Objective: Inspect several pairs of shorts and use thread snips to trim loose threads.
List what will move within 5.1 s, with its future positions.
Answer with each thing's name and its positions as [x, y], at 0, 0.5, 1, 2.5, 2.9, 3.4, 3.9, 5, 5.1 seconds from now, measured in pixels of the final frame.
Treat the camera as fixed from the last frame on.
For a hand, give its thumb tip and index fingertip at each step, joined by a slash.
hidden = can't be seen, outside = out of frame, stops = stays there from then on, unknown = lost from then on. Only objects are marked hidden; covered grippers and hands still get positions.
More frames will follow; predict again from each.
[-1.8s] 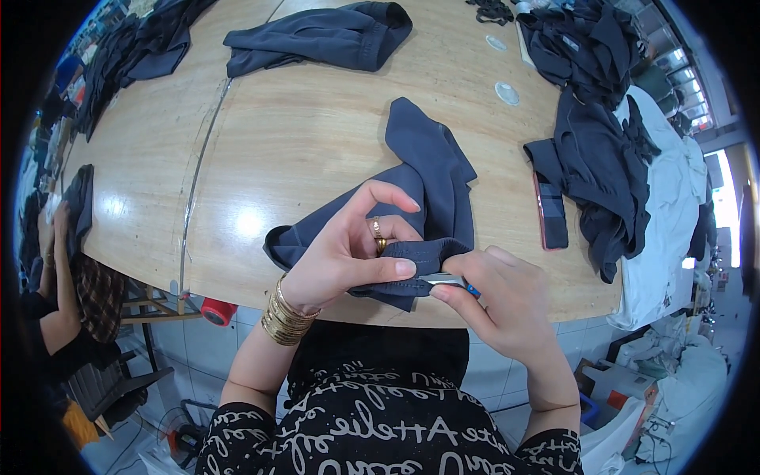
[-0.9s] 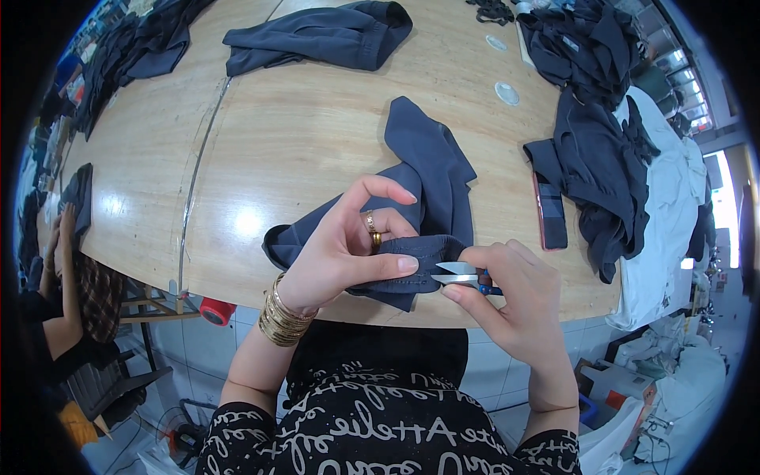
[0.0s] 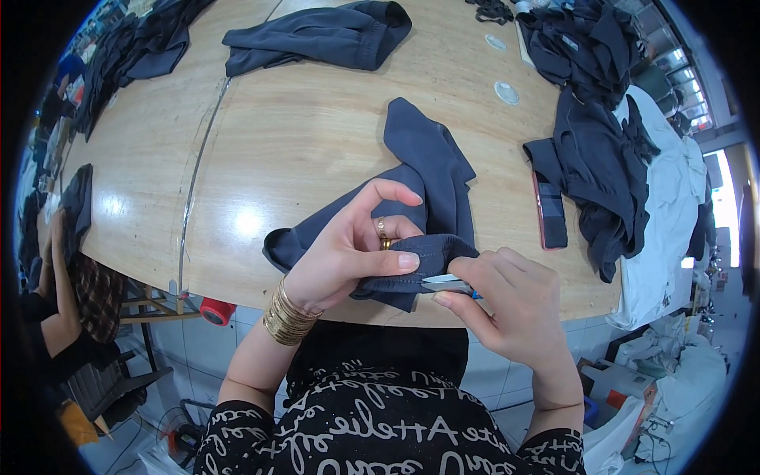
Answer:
dark gray shorts: [406, 214] [406, 214] [408, 213] [409, 226] [428, 220] [432, 231] [455, 63] [356, 189] [356, 189]
blue-handled thread snips: [461, 285] [460, 284] [457, 283] [516, 227] [593, 221] [597, 222] [670, 123] [556, 392] [552, 393]
left hand: [414, 261]/[413, 198] [417, 261]/[409, 193] [417, 262]/[406, 191] [400, 260]/[406, 215] [321, 226]/[341, 195] [298, 223]/[324, 215] [192, 78]/[225, 16] [210, 242]/[215, 227] [210, 246]/[215, 231]
right hand: [447, 297]/[460, 276] [447, 294]/[461, 275] [449, 293]/[463, 276] [457, 225]/[475, 207] [558, 208]/[559, 209] [572, 209]/[568, 213] [638, 125]/[647, 81] [669, 356]/[666, 346] [667, 355]/[663, 341]

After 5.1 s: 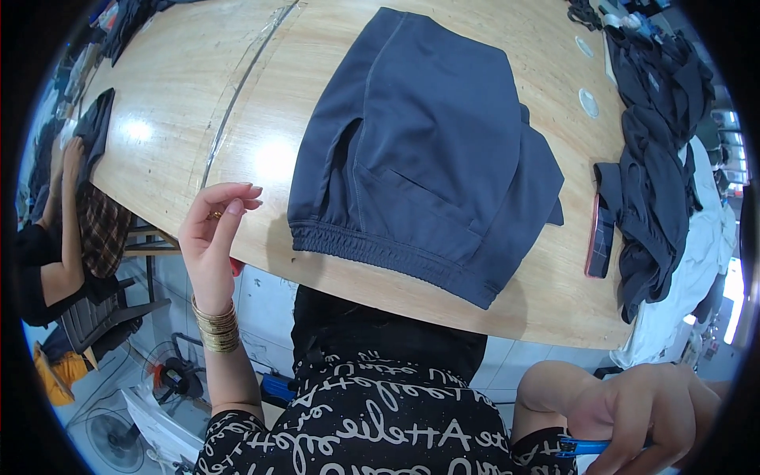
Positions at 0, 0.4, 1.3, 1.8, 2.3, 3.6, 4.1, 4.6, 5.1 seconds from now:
dark gray shorts: [419, 166] [419, 166] [445, 169] [445, 162] [451, 164] [455, 165] [452, 164] [470, 192] [474, 194]
blue-handled thread snips: [585, 446] [609, 430] [498, 327] [515, 300] [512, 290] [511, 281] [516, 290] [605, 239] [615, 239]
left hand: [236, 202]/[245, 185] [312, 216]/[323, 200] [451, 286]/[458, 305] [459, 259]/[468, 252] [471, 262]/[482, 257] [474, 257]/[495, 264] [478, 269]/[489, 261] [482, 162]/[481, 177] [483, 158]/[480, 181]
right hand: [678, 441]/[679, 429] [691, 423]/[690, 413] [475, 302]/[490, 285] [490, 299]/[514, 281] [497, 288]/[517, 277] [503, 281]/[520, 273] [505, 271]/[521, 252] [578, 244]/[575, 239] [588, 245]/[583, 238]

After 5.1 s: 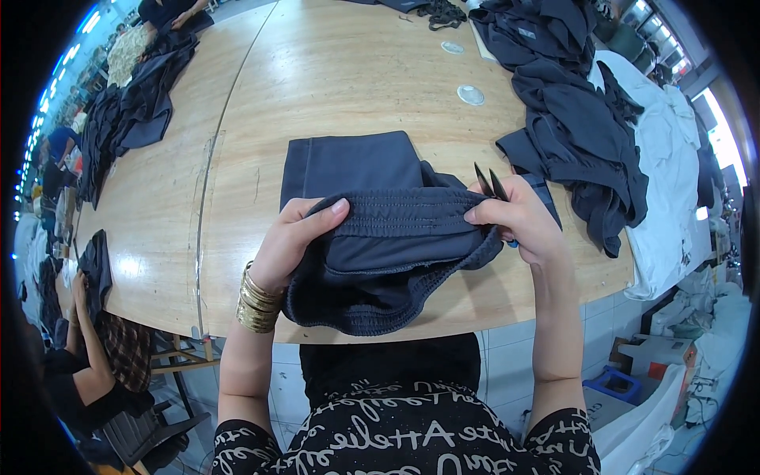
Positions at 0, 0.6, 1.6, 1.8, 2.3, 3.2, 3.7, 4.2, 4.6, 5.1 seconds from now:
dark gray shorts: [380, 226] [355, 203] [369, 209] [364, 208] [366, 201] [366, 206] [376, 206] [381, 198] [371, 200] [372, 204]
blue-handled thread snips: [495, 194] [479, 183] [502, 236] [480, 225] [401, 216] [418, 210] [389, 229] [377, 210] [401, 204] [388, 203]
left hand: [338, 200]/[359, 215] [237, 162]/[267, 156] [269, 225]/[272, 221] [263, 221]/[263, 213] [360, 220]/[366, 207] [381, 218]/[377, 212] [376, 222]/[376, 219] [369, 223]/[367, 220] [375, 221]/[371, 219] [363, 220]/[357, 221]
right hand: [469, 214]/[464, 211] [471, 194]/[476, 184] [464, 216]/[485, 208] [444, 208]/[468, 197] [399, 222]/[396, 211] [408, 213]/[403, 191] [397, 230]/[401, 224] [377, 217]/[382, 216] [387, 211]/[392, 210] [380, 206]/[387, 202]

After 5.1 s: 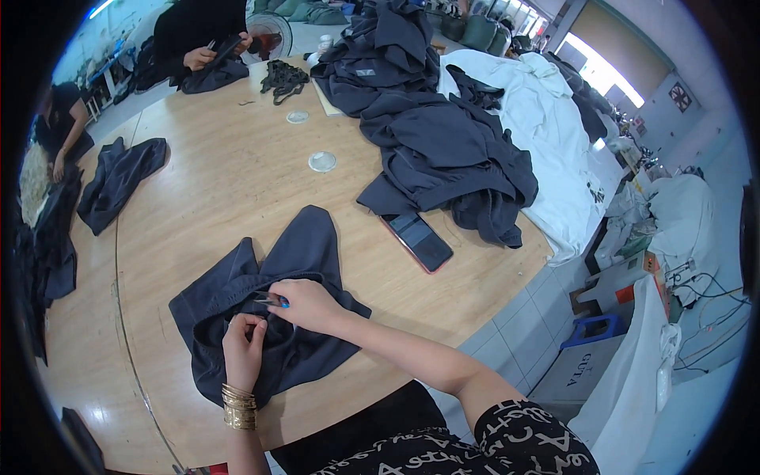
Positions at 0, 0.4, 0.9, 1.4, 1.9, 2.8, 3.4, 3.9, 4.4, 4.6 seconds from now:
dark gray shorts: [264, 306] [265, 314] [257, 327] [253, 327] [252, 328] [251, 330] [252, 328] [253, 328] [243, 332] [243, 332]
blue-handled thread snips: [277, 300] [297, 295] [296, 309] [288, 307] [283, 304] [283, 309] [285, 308] [287, 312] [368, 242] [371, 234]
right hand: [270, 306]/[275, 299] [277, 299]/[274, 293] [291, 320]/[295, 303] [284, 318]/[290, 301] [282, 312]/[288, 299] [283, 315]/[285, 301] [284, 317]/[288, 301] [282, 321]/[290, 306] [341, 256]/[352, 244] [351, 241]/[359, 236]

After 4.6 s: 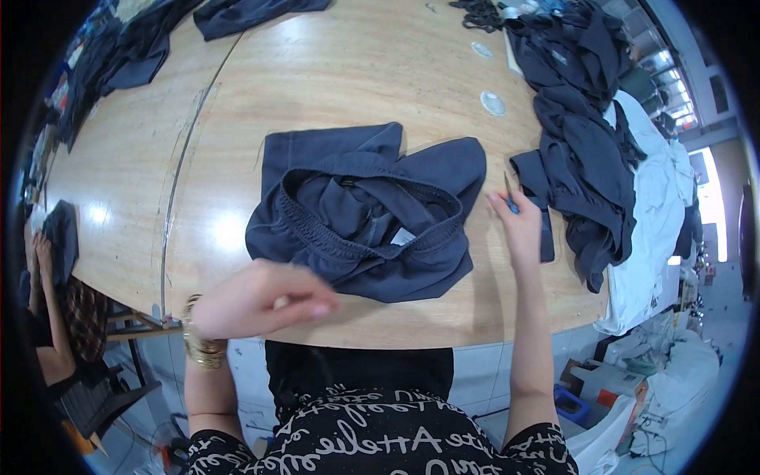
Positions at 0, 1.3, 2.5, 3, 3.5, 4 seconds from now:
dark gray shorts: [362, 214] [358, 203] [329, 200] [328, 202] [318, 204] [314, 208]
blue-handled thread snips: [511, 199] [429, 271] [460, 213] [457, 211] [446, 210] [434, 221]
left hand: [328, 316]/[329, 304] [392, 285]/[389, 259] [281, 213]/[298, 201] [324, 240]/[317, 223] [374, 239]/[362, 196] [362, 219]/[355, 214]
right hand: [492, 194]/[497, 193] [420, 270]/[423, 265] [435, 206]/[435, 222] [431, 203]/[430, 207] [420, 201]/[426, 212] [393, 219]/[399, 203]

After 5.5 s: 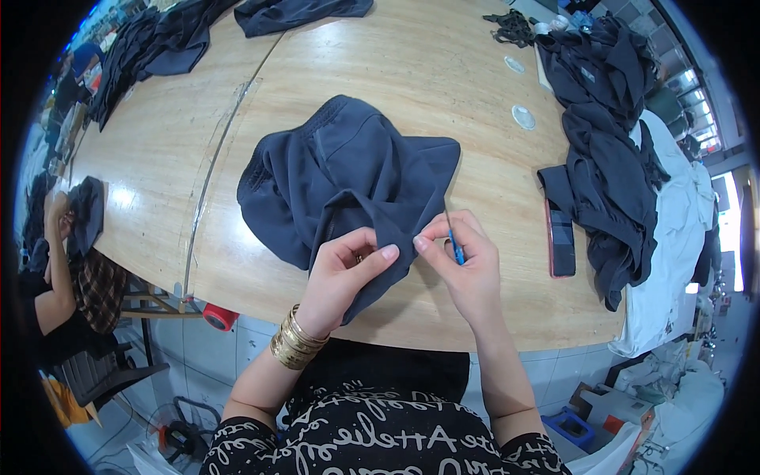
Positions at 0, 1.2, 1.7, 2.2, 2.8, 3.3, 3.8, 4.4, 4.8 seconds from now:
dark gray shorts: [342, 196] [343, 189] [379, 213] [385, 204] [383, 211] [379, 216] [377, 211] [377, 214] [383, 222]
blue-handled thread snips: [455, 243] [490, 222] stops
long dark fabric strip: [513, 33] [513, 33] [513, 33] [512, 37] [514, 33] outside [511, 56] [576, 35] [483, 82]
left hand: [389, 249]/[393, 254] [402, 265]/[402, 223] [469, 168]/[465, 170] [461, 205]/[464, 190] [461, 168]/[465, 173] [475, 160]/[479, 164] [473, 176]/[475, 177] [472, 167]/[475, 172] [455, 134]/[453, 126]
right hand: [418, 243]/[425, 239] [394, 269]/[397, 259] [526, 103]/[524, 99] [513, 54]/[519, 49] [541, 25]/[539, 22] outside [526, 75]/[527, 74] [603, 38]/[595, 39] [482, 125]/[475, 127]

